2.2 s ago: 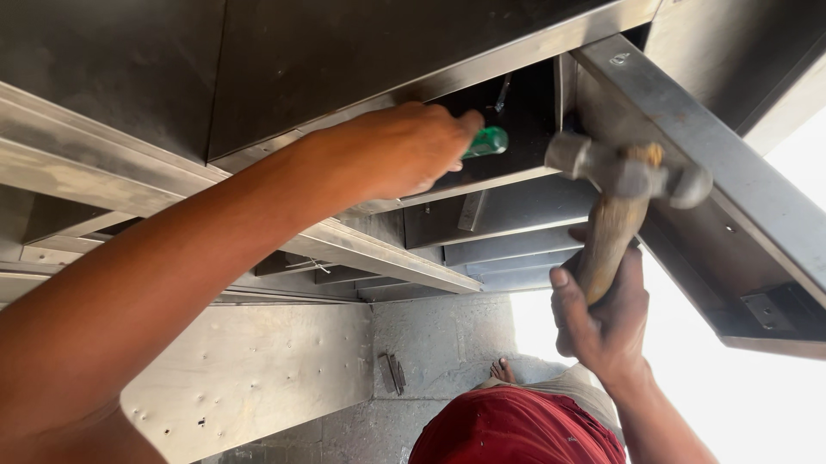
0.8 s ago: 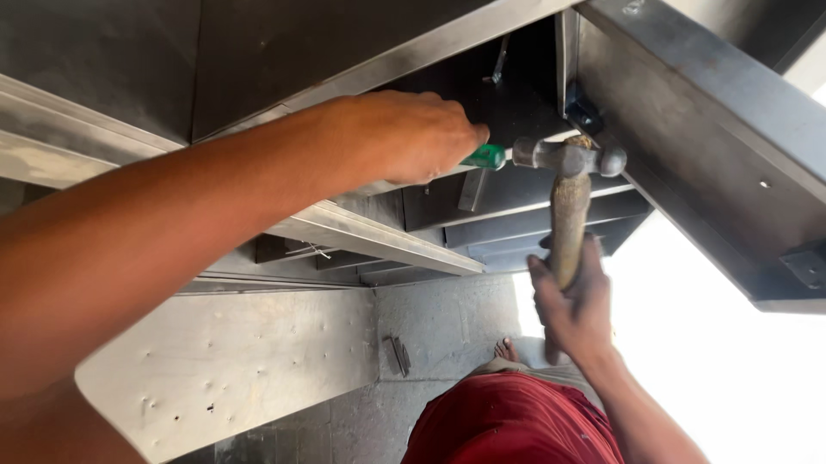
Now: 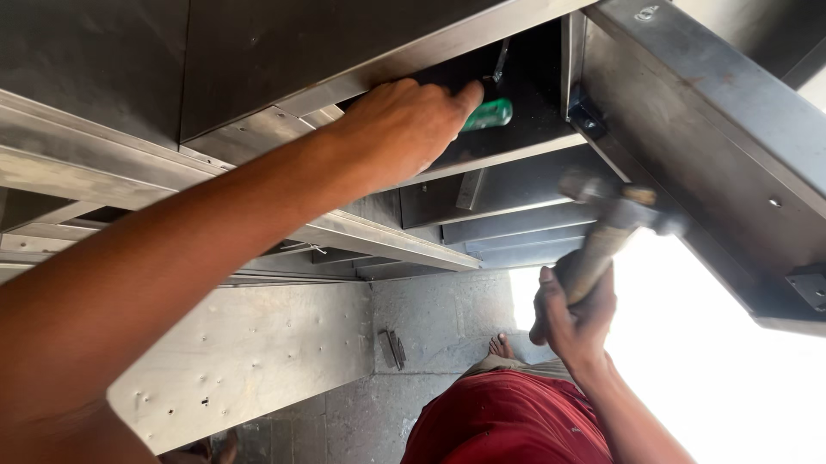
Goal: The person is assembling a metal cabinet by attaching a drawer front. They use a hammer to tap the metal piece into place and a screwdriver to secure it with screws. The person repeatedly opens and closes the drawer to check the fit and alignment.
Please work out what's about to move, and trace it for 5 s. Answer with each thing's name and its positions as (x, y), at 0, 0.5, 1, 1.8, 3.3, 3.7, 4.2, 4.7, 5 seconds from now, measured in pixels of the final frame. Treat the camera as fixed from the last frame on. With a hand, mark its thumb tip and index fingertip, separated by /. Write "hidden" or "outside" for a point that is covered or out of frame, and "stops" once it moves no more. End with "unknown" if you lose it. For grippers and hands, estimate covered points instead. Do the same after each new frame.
ball-peen hammer with wooden handle: (604, 242) (569, 235) (582, 257) (592, 185) (611, 218) stops
green-handled screwdriver: (480, 117) (472, 118) (487, 126) (555, 180) (443, 115) (495, 263) (535, 183) stops
small hinged steel locker door (drawer front): (712, 168) (712, 168) (712, 168) (712, 168) (712, 168) (712, 168) (756, 183) (540, 158) (531, 88)
tall steel cabinet door: (323, 229) (323, 229) (323, 229) (323, 229) (244, 209) (266, 207) (265, 215) (264, 226) (102, 164)
left hand: (438, 131)/(458, 96) (444, 133)/(456, 102) (447, 151)/(460, 118) (541, 180)/(560, 164) (241, 199)/(177, 228) (254, 198)/(190, 229) unknown
right hand: (547, 270)/(566, 260) (536, 272)/(552, 261) (569, 291)/(580, 277) (584, 219)/(592, 172) (417, 123)/(415, 118) (475, 246)/(471, 238) (646, 211)/(663, 187) (525, 249)/(538, 212) (474, 194)/(467, 144)

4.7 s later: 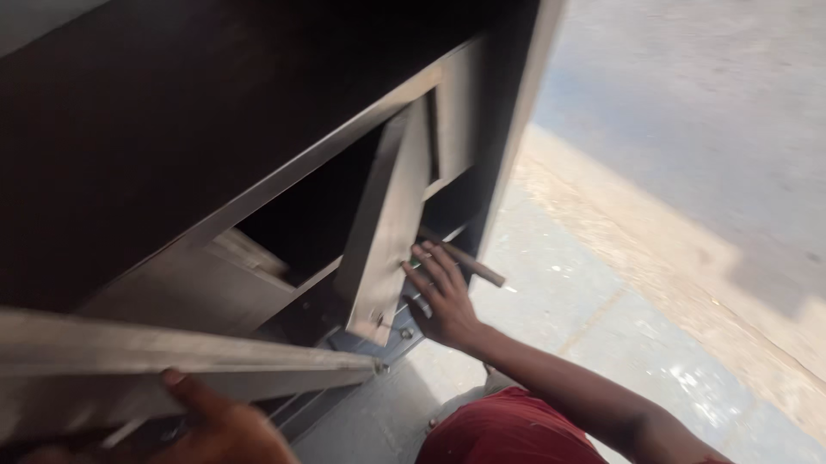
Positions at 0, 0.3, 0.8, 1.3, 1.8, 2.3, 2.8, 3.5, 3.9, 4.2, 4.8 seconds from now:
small hinged steel locker door (drawer front): (387, 222) (356, 184) (360, 180) (485, 196) (484, 158) (484, 158) (508, 147) (347, 186) (342, 188) stops
tall steel cabinet door: (194, 367) outside stops
small keys on a ring: hidden (296, 285) (285, 266) hidden hidden hidden hidden (269, 273) (267, 271) (272, 279) (263, 288)
left hand: (154, 387)/(58, 450) (275, 372)/(256, 363) (294, 286)/(281, 273) (490, 321)/(459, 287) (189, 258)/(149, 227) (190, 248)/(162, 209) (185, 255)/(164, 208) (276, 318)/(259, 307) (284, 276)/(271, 269) (267, 284)/(271, 278) (254, 296)/(281, 289)
right hand: (407, 301)/(403, 263) (348, 281)/(328, 240) (362, 285)/(342, 249) (337, 293)/(326, 248) (202, 249)/(207, 225) (205, 245)/(204, 212) (504, 210)/(509, 191) (353, 258)/(334, 231) (348, 271)/(324, 242) (404, 287)/(386, 265) (433, 283)/(418, 270)

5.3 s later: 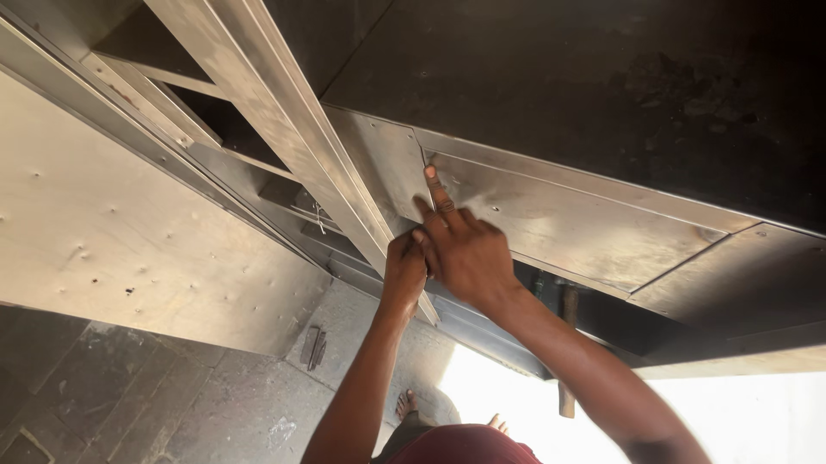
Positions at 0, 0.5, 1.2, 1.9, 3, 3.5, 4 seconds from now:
ball-peen hammer with wooden handle: (569, 320) (569, 320) (571, 320) (524, 249) (553, 357) (577, 337) (577, 337)
small hinged steel locker door (drawer front): (568, 226) (568, 226) (621, 347) (707, 353) (707, 353) (669, 339) (584, 225)
small keys on a ring: (439, 247) (433, 275) hidden hidden hidden hidden (449, 214)
left hand: (419, 230)/(435, 244) (430, 230)/(440, 238) (401, 247)/(401, 222) (427, 101)/(436, 105) (420, 96)/(434, 103) outside (441, 226)/(434, 207)
right hand: (420, 238)/(421, 207) (414, 229)/(423, 203) (550, 341)/(569, 329) (515, 211)/(514, 192) (541, 364)/(566, 330) (604, 349)/(627, 335) (494, 258)/(491, 225)

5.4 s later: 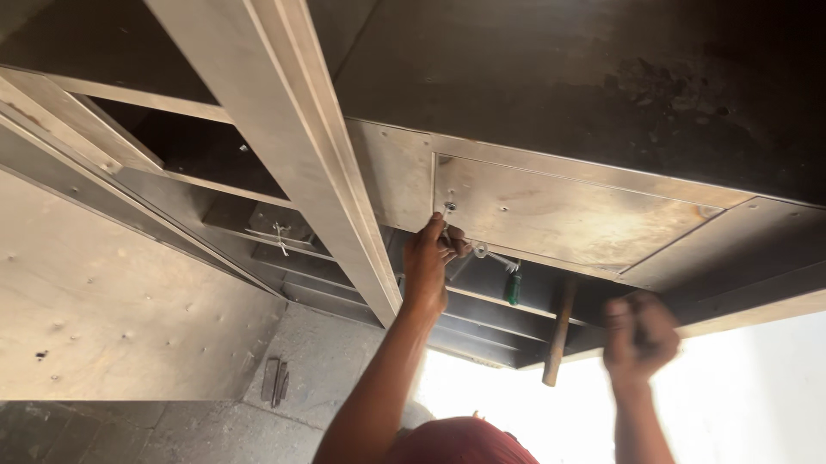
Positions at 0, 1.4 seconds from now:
small hinged steel locker door (drawer front): (561, 215) (581, 230)
tall steel cabinet door: (299, 142) (332, 151)
small keys on a ring: (471, 245) (482, 261)
left hand: (437, 214)/(461, 234) (403, 162)/(307, 136)
right hand: (610, 298)/(612, 318) (484, 254)/(483, 270)

